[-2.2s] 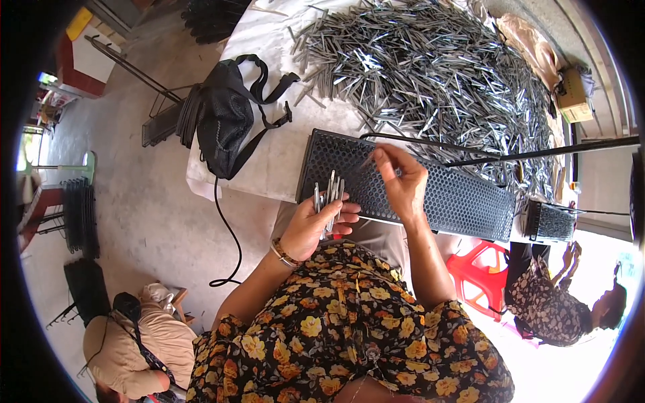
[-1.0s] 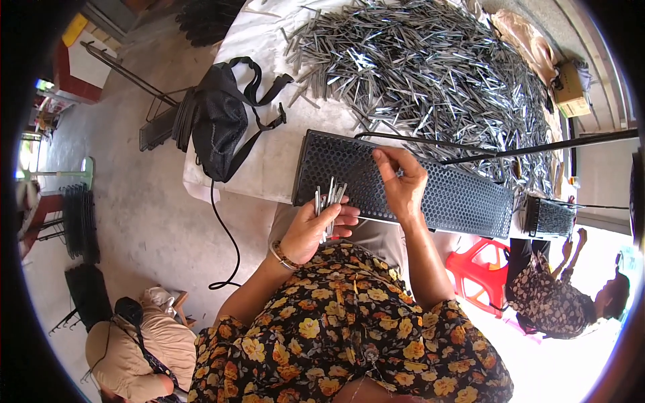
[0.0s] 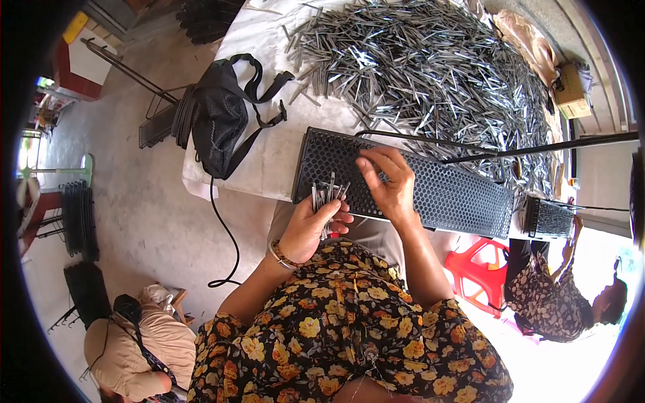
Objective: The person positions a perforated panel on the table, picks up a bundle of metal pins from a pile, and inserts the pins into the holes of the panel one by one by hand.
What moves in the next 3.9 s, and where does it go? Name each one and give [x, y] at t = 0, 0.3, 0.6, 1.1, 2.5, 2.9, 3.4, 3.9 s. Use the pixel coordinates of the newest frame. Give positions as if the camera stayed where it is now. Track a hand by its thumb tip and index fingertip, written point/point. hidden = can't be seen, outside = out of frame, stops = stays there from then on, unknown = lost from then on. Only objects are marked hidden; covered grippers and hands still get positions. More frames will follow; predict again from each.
bundle of metal pins: [326, 199] [326, 202] [326, 203] [318, 205] [345, 212] [346, 216] [351, 205] [364, 212]
left hand: [336, 203]/[343, 200] [336, 203]/[345, 200] [337, 206]/[346, 205] [332, 210]/[339, 210] [351, 219]/[361, 223] [355, 224]/[364, 226] [362, 212]/[373, 213] [372, 220]/[382, 223]
right hand: [359, 166]/[366, 155] [362, 182]/[360, 174] [386, 148]/[389, 140] [367, 157]/[372, 148] [383, 153]/[386, 140] [378, 156]/[380, 144] [373, 195]/[369, 191] [403, 151]/[408, 144]

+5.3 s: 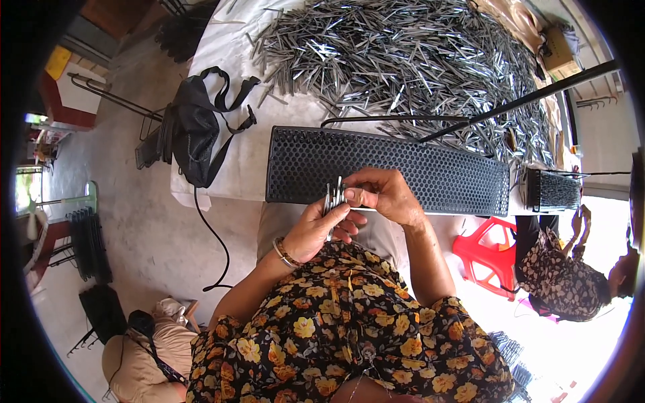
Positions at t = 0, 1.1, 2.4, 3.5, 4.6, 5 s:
bundle of metal pins: [334, 199] [338, 196] [340, 201] [344, 204] stops
left hand: [345, 205]/[358, 204] [345, 203]/[355, 203] [346, 209]/[361, 210] [353, 212]/[365, 214] [355, 218]/[369, 219] [355, 212]/[367, 214]
right hand: [350, 190]/[347, 185] [362, 169]/[357, 176] [355, 163]/[357, 156] [364, 140]/[368, 132] [381, 134]/[384, 126] [368, 150]/[372, 144]

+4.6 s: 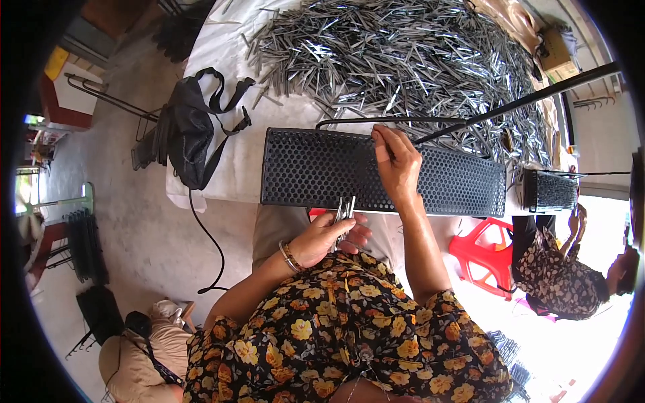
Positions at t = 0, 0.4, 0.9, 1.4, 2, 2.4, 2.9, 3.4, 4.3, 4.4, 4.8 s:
bundle of metal pins: [344, 212] [341, 209] [339, 201] [341, 210] [332, 201] [328, 197] [318, 192] [330, 200] [342, 203] stops
left hand: [351, 219]/[365, 221] [351, 214]/[363, 216] [347, 205]/[362, 205] [349, 217]/[363, 217] [340, 206]/[358, 207] [342, 203]/[354, 205] [331, 193]/[344, 195] [342, 206]/[354, 208] [349, 208]/[365, 211] stops
right hand: [378, 135]/[380, 128] [365, 152]/[368, 146] [352, 177]/[351, 174] [374, 137]/[376, 131] [377, 148]/[375, 141] [357, 180]/[352, 169] [368, 169]/[367, 159] [361, 145]/[362, 133] [376, 142]/[378, 132] [373, 143]/[375, 134] [360, 162]/[361, 153]

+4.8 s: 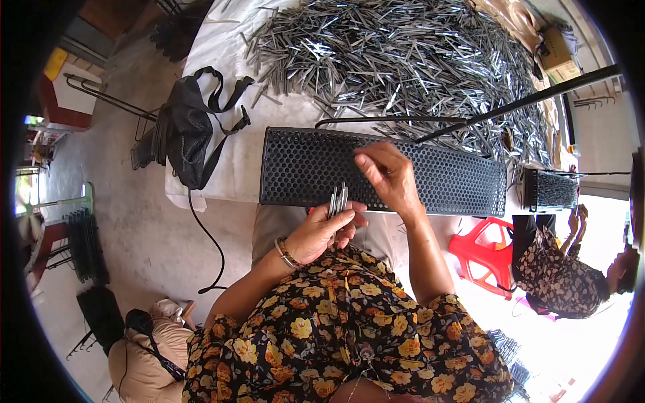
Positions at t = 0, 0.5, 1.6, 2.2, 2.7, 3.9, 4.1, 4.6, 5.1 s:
bundle of metal pins: [338, 200] [341, 203] [345, 198] [348, 192] [351, 204] stops
right hand: [359, 162]/[360, 153] [386, 148]/[385, 147] [376, 148]/[380, 143] [364, 174]/[362, 170] [389, 137]/[392, 132] [395, 142]/[395, 140] [395, 135]/[398, 130] [386, 141]/[390, 134] [390, 143]/[392, 137]

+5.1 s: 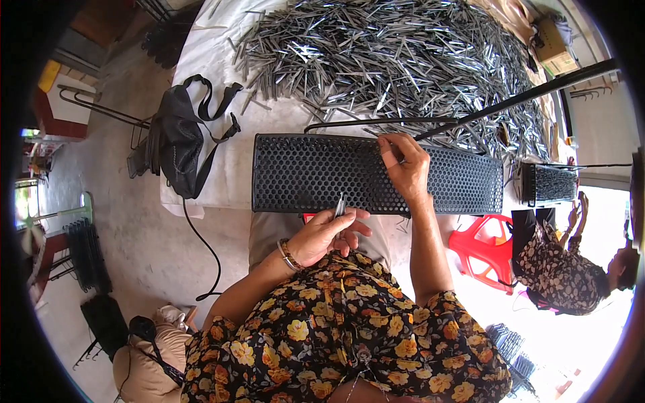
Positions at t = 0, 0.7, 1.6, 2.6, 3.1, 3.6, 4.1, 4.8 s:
left hand: [350, 214]/[366, 217] [349, 212]/[368, 218] [349, 224]/[364, 231] [353, 213]/[369, 221] [351, 209]/[369, 215] [351, 213]/[369, 218] [352, 212]/[370, 218] [352, 206]/[368, 212]
right hand: [381, 144]/[383, 139] [347, 200]/[346, 195] [371, 144]/[376, 136] [354, 200]/[352, 200] [388, 144]/[388, 139] [375, 152]/[377, 144] [374, 168]/[374, 161] [366, 193]/[360, 186]

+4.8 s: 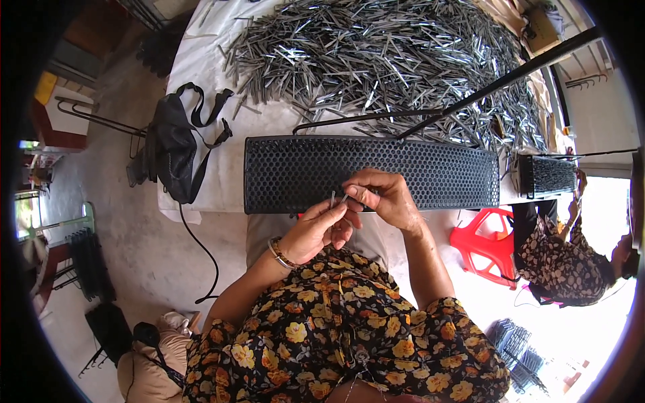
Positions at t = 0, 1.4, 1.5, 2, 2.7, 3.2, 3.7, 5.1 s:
left hand: [341, 205]/[359, 210] [340, 207]/[357, 201] [321, 194]/[335, 185] [236, 139]/[239, 130] [338, 96]/[352, 55] [336, 87]/[348, 56] [332, 88]/[344, 60] [340, 83]/[351, 64]
right hand: [355, 191]/[350, 184] [376, 170]/[373, 165] [392, 151]/[393, 145] [390, 141]/[393, 133] [392, 151]/[396, 143] [390, 149]/[394, 142] [384, 150]/[388, 143] [376, 148]/[382, 142]

